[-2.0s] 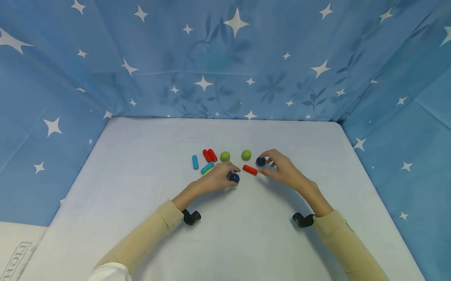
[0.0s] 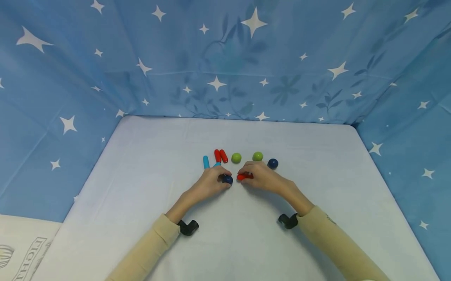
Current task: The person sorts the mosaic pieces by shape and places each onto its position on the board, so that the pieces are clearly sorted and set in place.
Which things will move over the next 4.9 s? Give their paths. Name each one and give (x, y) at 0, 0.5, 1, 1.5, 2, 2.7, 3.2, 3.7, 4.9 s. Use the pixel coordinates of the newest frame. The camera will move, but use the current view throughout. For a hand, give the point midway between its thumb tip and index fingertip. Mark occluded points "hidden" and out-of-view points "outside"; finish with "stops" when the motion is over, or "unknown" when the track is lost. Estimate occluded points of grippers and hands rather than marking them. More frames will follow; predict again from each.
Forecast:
dark blue ball: (273, 164) (273, 164) (273, 164) (273, 164) (273, 164) (273, 164) (273, 164) (273, 164) (259, 183)
red rod: (244, 177) (240, 179) (239, 180) (234, 183) stops
right hand: (244, 179) (240, 181) (243, 182) (237, 186) (238, 186) (249, 181) (266, 168) (275, 165) (261, 185)

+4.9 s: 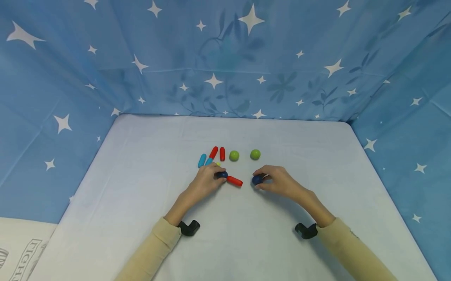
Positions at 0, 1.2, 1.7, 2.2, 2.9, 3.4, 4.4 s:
dark blue ball: (256, 180) (245, 189) (241, 194) (233, 200) (228, 203) stops
red rod: (235, 181) (235, 181) (232, 185) (227, 187) (224, 189) stops
right hand: (259, 182) (248, 192) (244, 196) (236, 202) (239, 196) (241, 184) (219, 168)

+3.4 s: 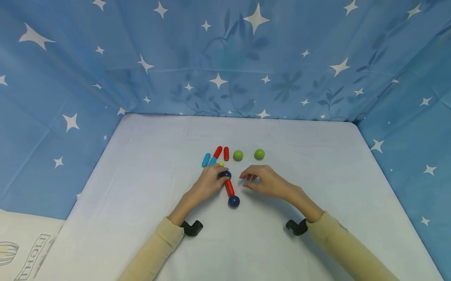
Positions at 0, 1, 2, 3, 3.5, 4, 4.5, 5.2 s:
dark blue ball: (233, 201) (233, 201) (225, 203) (227, 196) (215, 200) stops
red rod: (230, 188) (230, 188) (222, 190) (223, 183) (218, 186) stops
yellow-green rod: (221, 165) (218, 167) (233, 166) (237, 189) (234, 193) (233, 194) (232, 194) (229, 196)
right hand: (245, 183) (223, 167) (238, 167) (241, 190) (237, 195) stops

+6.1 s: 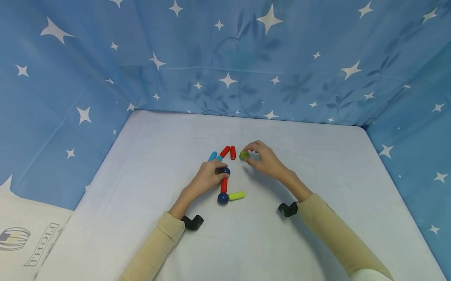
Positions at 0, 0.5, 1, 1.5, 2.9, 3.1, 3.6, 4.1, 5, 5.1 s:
green ball: (244, 155) (245, 157) (248, 174) (247, 188) (247, 195) stops
left hand: (231, 172) (232, 172) (231, 172) (230, 171) (232, 173) (233, 175) (232, 174) (235, 190) (235, 199) (235, 199)
right hand: (247, 157) (246, 159) (249, 175) (248, 188) (248, 196) stops

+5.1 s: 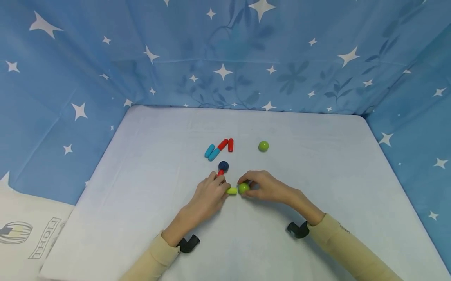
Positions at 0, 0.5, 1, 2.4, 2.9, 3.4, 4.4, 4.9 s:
yellow-green rod: (230, 191) (229, 186) (224, 183) (220, 180) stops
green ball: (244, 189) (240, 187) (235, 184) stops
red rod: (230, 145) (230, 145) (230, 145) (231, 145) (231, 147) (240, 154) (242, 164) (236, 169)
left hand: (232, 191) (230, 186) (223, 184) (217, 182) stops
right hand: (244, 190) (242, 189) (239, 188) (237, 144) (232, 143) (240, 150) (245, 161) (238, 165)

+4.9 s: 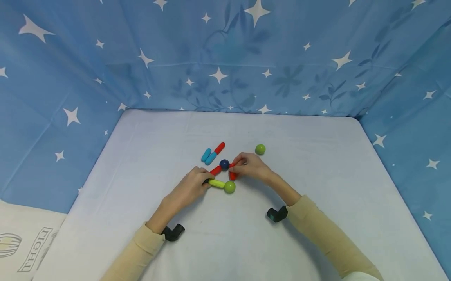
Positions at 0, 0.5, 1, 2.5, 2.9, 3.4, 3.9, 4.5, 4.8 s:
red rod: (219, 148) (219, 148) (219, 148) (223, 152) (227, 153) (230, 153) (235, 155) (237, 163) (234, 161)
right hand: (235, 168) (233, 170) (233, 170) (223, 154) (228, 156) (231, 156) (233, 154) (237, 160) (235, 158)

